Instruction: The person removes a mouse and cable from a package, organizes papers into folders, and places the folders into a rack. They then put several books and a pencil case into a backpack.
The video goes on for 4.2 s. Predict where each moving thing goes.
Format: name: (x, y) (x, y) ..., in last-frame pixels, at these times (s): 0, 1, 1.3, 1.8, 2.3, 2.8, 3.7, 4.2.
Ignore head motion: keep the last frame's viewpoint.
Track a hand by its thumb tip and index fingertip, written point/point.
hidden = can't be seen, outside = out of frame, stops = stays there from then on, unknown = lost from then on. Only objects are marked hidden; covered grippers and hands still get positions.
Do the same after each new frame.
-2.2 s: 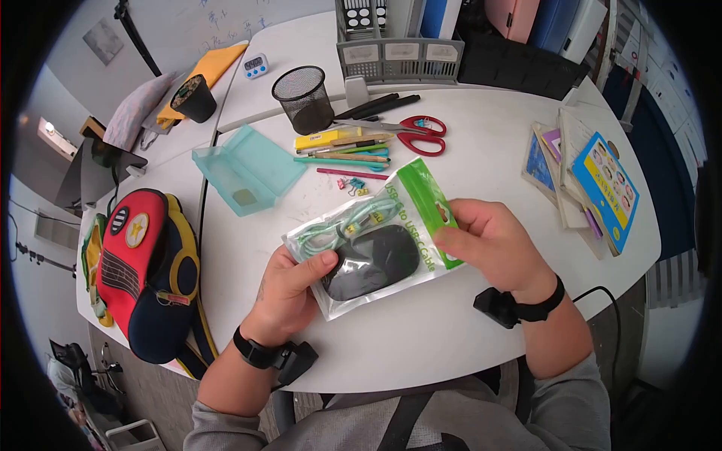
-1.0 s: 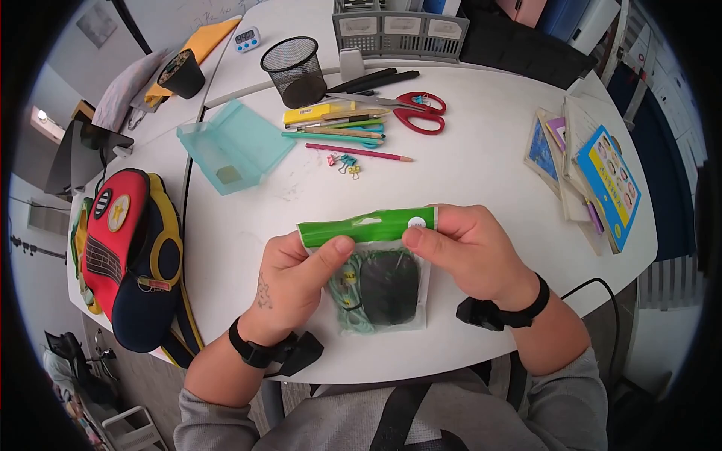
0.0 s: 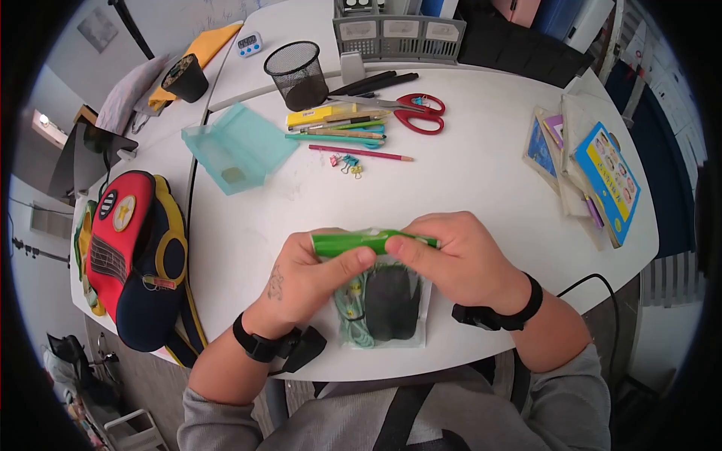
green-topped plastic package with mouse and cable: (379, 290) (380, 295) (374, 295) (397, 250) (398, 252) (393, 249) (414, 164) (462, 81)
left hand: (366, 244)/(374, 251) (352, 234)/(376, 248) (353, 236)/(375, 247) (375, 274)/(388, 249) (377, 271)/(392, 258) (371, 262)/(390, 249) (291, 184)/(331, 191) (303, 194)/(329, 195)
right hand: (393, 246)/(395, 253) (399, 261)/(419, 266) (399, 261)/(427, 274) (443, 166)/(439, 165) (286, 93)/(297, 41) (364, 95)/(361, 70) (449, 198)/(404, 110) (491, 101)/(464, 55)

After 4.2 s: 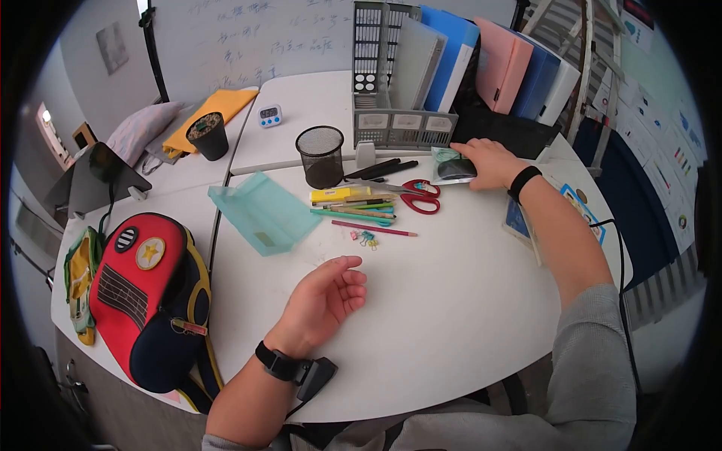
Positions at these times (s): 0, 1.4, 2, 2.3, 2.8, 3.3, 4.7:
translucent teal pencil case: (265, 213) (326, 287) (388, 327) (388, 327) (385, 328) (385, 329) (332, 344)
pink pencil: (373, 228) (373, 228) (373, 228) (372, 228) (398, 334) stops
bunch of colorful binder clips: (364, 239) (364, 239) (364, 239) (364, 239) (364, 239) (358, 244) (326, 365)
left hand: (338, 260)/(358, 261) (387, 443)/(365, 429) (290, 235)/(298, 246) (319, 287)/(330, 281) (325, 314)/(334, 302) stops
right hand: (476, 183)/(455, 145) (412, 316)/(409, 313) (444, 233)/(440, 225) (421, 233)/(422, 227) (456, 314)/(460, 304) (370, 251)/(367, 240) (347, 354)/(327, 348)

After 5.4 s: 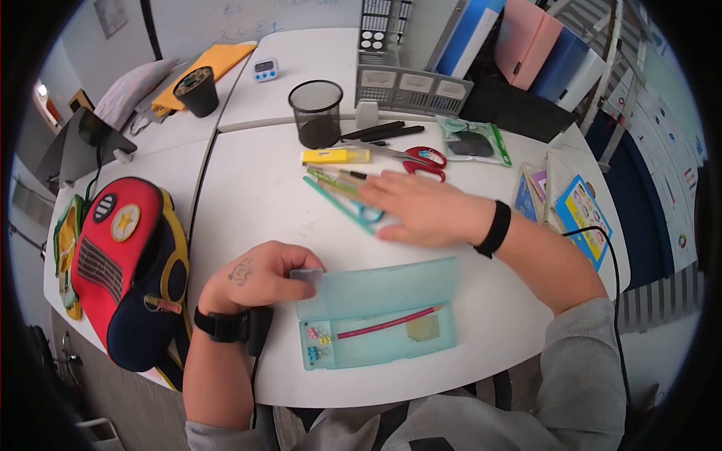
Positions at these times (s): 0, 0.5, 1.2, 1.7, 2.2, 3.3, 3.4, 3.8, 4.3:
translucent teal pencil case: (378, 316) (376, 316) (368, 302) (379, 316) stops
small blue binder clip: (424, 154) (425, 155) (377, 251) (321, 350) (321, 350) hidden hidden hidden hidden
teal pencil: (338, 204) (304, 228) (304, 228) (304, 228) (305, 232) (344, 316) (402, 329) (415, 328) hidden
lime green and wooden pencil pair: (335, 184) (338, 222) (338, 222) (338, 222) (308, 208) (397, 346) (391, 348) stops
left hand: (309, 294)/(321, 286) (309, 294)/(320, 284) (311, 292)/(321, 281) (309, 282)/(320, 285) (286, 216)/(293, 221) (354, 324)/(364, 313) (379, 341)/(387, 329) (384, 368)/(402, 348) (308, 237)/(307, 229)
right hand: (386, 229)/(370, 187) (441, 159)/(433, 158) (336, 346)/(330, 342) (399, 229)/(383, 217) (337, 218)/(337, 212) (469, 341)/(465, 330) (498, 331)/(492, 319) (507, 347)/(492, 331) (409, 193)/(405, 197)

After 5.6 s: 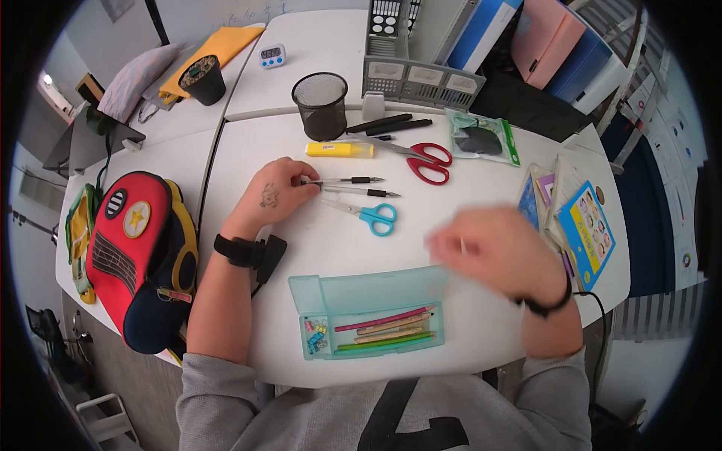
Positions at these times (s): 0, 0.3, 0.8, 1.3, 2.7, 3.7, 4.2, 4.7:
yellow highlighter: (340, 149) (335, 149) (382, 267) (377, 326) stops
black marker: (379, 123) (379, 123) (379, 123) (379, 123) (381, 128) (320, 81) stops
black marker: (399, 127) (399, 127) (399, 127) (399, 127) (399, 127) (399, 127) (364, 58) (304, 87)
clear pen with black grip: (344, 180) (340, 180) (349, 179) (348, 179) (343, 187) (319, 169) (328, 172) (322, 169)
left hand: (312, 191)/(310, 181) (313, 190)/(312, 182) (311, 190)/(311, 180) (309, 191)/(309, 182) (307, 192)/(310, 186) (288, 160)/(292, 159) (294, 167)/(302, 163) (285, 159)/(293, 160)
right hand: (443, 256)/(436, 242) (364, 159)/(358, 149) (413, 273)/(386, 251) (411, 340)/(400, 331) (410, 142)/(400, 125) (408, 132)/(407, 122) (394, 61)/(402, 65) (367, 71)/(375, 63)

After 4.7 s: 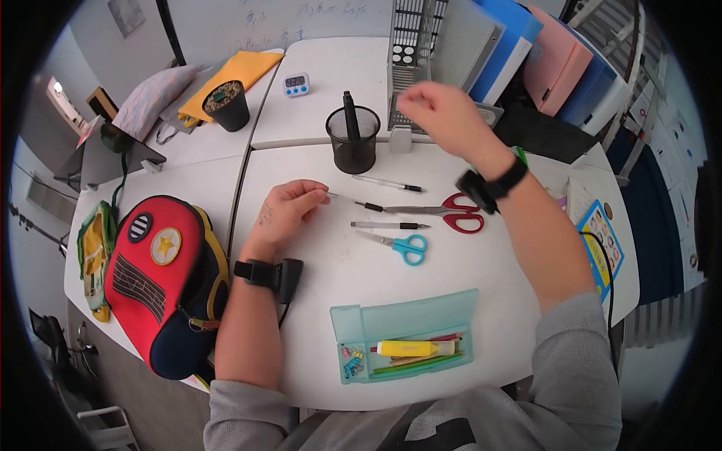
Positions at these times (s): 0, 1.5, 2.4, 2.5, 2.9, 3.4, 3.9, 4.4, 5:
clear pen with black grip: (358, 202) (359, 118) stops
clear pen with dark tip: (388, 183) (375, 175) (404, 87) (388, 88) (390, 143) (391, 203) (377, 81) (354, 136) (354, 136)
red-handled scissors: (448, 212) (448, 212) (448, 212) (448, 212) (448, 212) (448, 212) (448, 212) (448, 212) (400, 85)
left hand: (320, 191)/(326, 192) (323, 188)/(330, 179) stops
right hand: (402, 108)/(406, 99) (411, 181)/(412, 177) (376, 124)/(368, 132) (369, 129)/(367, 140) (364, 99)/(361, 109) (407, 197)/(398, 189) (379, 70)/(378, 60) (435, 193)/(427, 186) (401, 74)/(397, 66)

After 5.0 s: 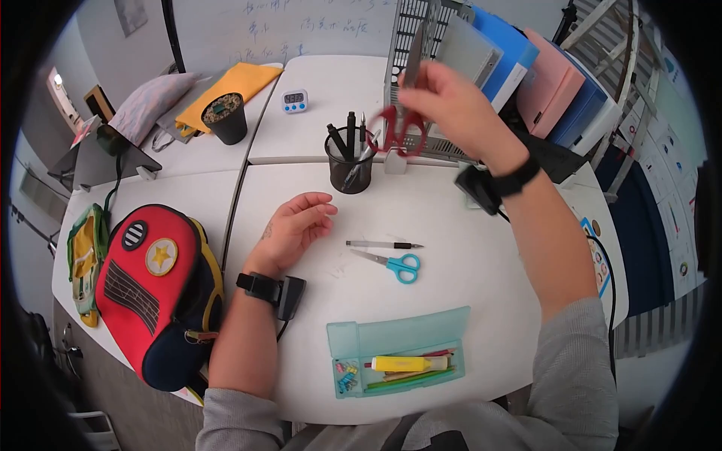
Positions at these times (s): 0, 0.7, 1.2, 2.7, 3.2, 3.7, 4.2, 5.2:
clear pen with black grip: (384, 245) (384, 245) (384, 245) (369, 121) (362, 137) hidden hidden hidden
red-handled scissors: (404, 110) (376, 58) (325, 125) stops
small blue-handled scissors: (397, 266) (397, 266) (397, 266) (397, 266) (402, 262) (390, 115) (347, 148) (347, 148)
right hand: (403, 98)/(399, 90) (363, 82)/(352, 89) (339, 117)/(338, 126) (367, 101)/(375, 105) (413, 278)/(416, 250) (399, 101)/(397, 110) (354, 94)/(361, 99) (392, 116)/(398, 95)

